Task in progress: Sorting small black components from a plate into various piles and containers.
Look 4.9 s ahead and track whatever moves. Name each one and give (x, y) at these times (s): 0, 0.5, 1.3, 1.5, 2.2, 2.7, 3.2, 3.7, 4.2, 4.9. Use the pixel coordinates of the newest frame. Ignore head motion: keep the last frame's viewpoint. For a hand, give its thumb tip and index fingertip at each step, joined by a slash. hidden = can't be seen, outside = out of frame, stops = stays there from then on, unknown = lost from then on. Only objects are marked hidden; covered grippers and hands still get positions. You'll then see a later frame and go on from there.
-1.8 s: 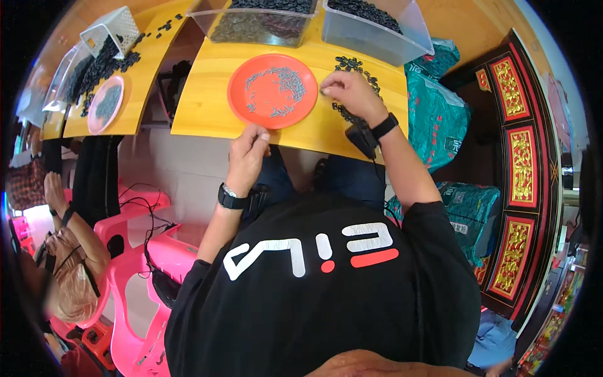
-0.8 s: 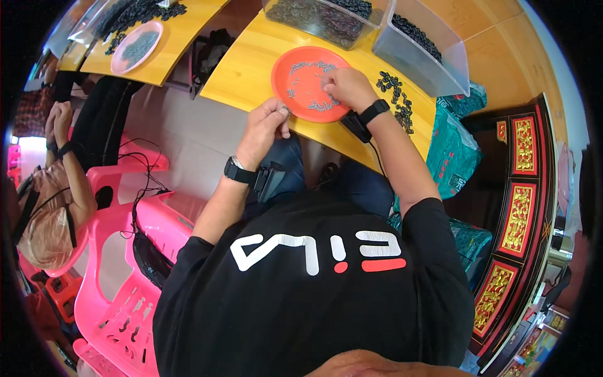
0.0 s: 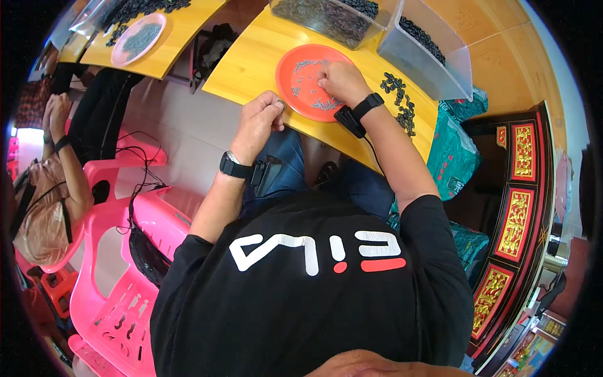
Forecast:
small black plastic insert: (284, 103) (291, 107) (302, 113) (303, 113) (301, 115) (303, 119) (291, 109) (292, 111) (296, 114) (301, 114)
tiny silver metal spring: hidden (327, 77) hidden hidden (305, 113) (300, 109) (295, 106) (295, 108) (300, 110) (305, 112)
black oval plastic shell: hidden hidden hidden hidden hidden hidden hidden hidden (371, 96) (351, 103)
left hand: (279, 105)/(281, 113) (291, 110)/(293, 114) (301, 118)/(301, 118) (301, 119)/(301, 119) (302, 120)/(303, 122) (303, 121)/(304, 126) (289, 111)/(292, 118) (288, 113)/(291, 120) (294, 114)/(296, 122) (299, 117)/(300, 124)
right hand: (324, 82)/(324, 81) (330, 81)/(327, 78) (315, 108)/(311, 109) (313, 110)/(310, 112) (312, 115)/(309, 116) (312, 120)/(310, 120) (397, 90)/(394, 86) (393, 89)/(390, 82) (377, 101)/(369, 87) (353, 111)/(349, 94)

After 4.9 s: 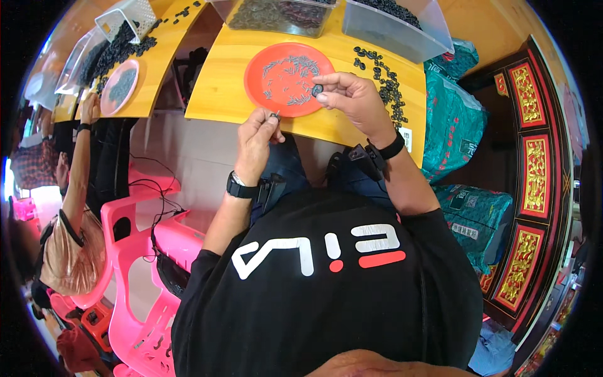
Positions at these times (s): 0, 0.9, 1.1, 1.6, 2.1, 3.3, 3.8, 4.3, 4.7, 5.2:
black oval plastic shell: (318, 90) (286, 116) (291, 107) (288, 109) (283, 115) (286, 115) (291, 117) stops
left hand: (273, 119)/(276, 126) (278, 120)/(283, 127) (278, 120)/(282, 126) (280, 122)/(283, 127) (279, 122)/(283, 128) (282, 121)/(287, 128) (289, 125)/(293, 128) stops
right hand: (321, 98)/(314, 83) (295, 115)/(292, 113) (301, 109)/(298, 105) (297, 111)/(294, 108) (292, 117)/(289, 113) (291, 125)/(289, 114) (299, 124)/(294, 114) (303, 118)/(300, 114) (302, 119)/(297, 113) (300, 128)/(294, 114)

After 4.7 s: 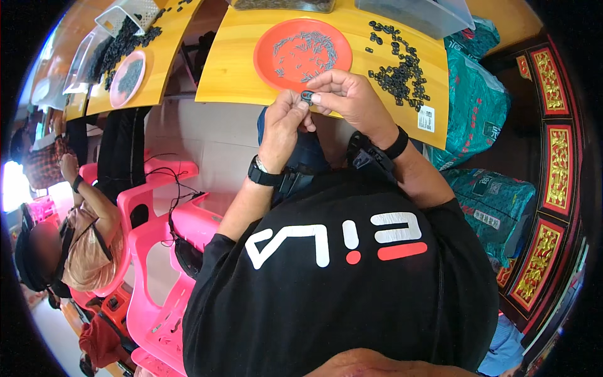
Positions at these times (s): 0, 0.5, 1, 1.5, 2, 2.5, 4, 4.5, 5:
left hand: (303, 102)/(307, 107) (302, 101)/(306, 106) (300, 101)/(306, 104) (299, 101)/(304, 106) (297, 101)/(304, 105) (301, 102)/(307, 103) (310, 113)/(304, 100) (308, 112)/(302, 99) (303, 112)/(300, 102)
right hand: (316, 96)/(310, 90) (314, 105)/(307, 91) (318, 108)/(305, 94) (319, 109)/(305, 94) (317, 107)/(304, 94) (318, 107)/(306, 94) (320, 112)/(308, 100) (318, 113)/(306, 97) (313, 113)/(302, 100)

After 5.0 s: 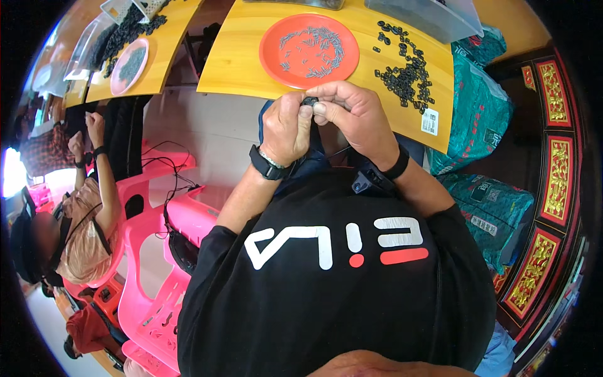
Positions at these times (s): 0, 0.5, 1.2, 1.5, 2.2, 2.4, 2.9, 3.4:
black oval plastic shell: (309, 101) (314, 96) outside hidden hidden hidden hidden hidden
left hand: (308, 106)/(305, 96) (313, 105)/(312, 94) (318, 105)/(315, 101) (342, 145)/(347, 129) (294, 147)/(296, 132) stops
right hand: (318, 107)/(308, 94) (323, 102)/(314, 91) outside (284, 182)/(261, 147) outside outside outside (424, 63)/(413, 45)

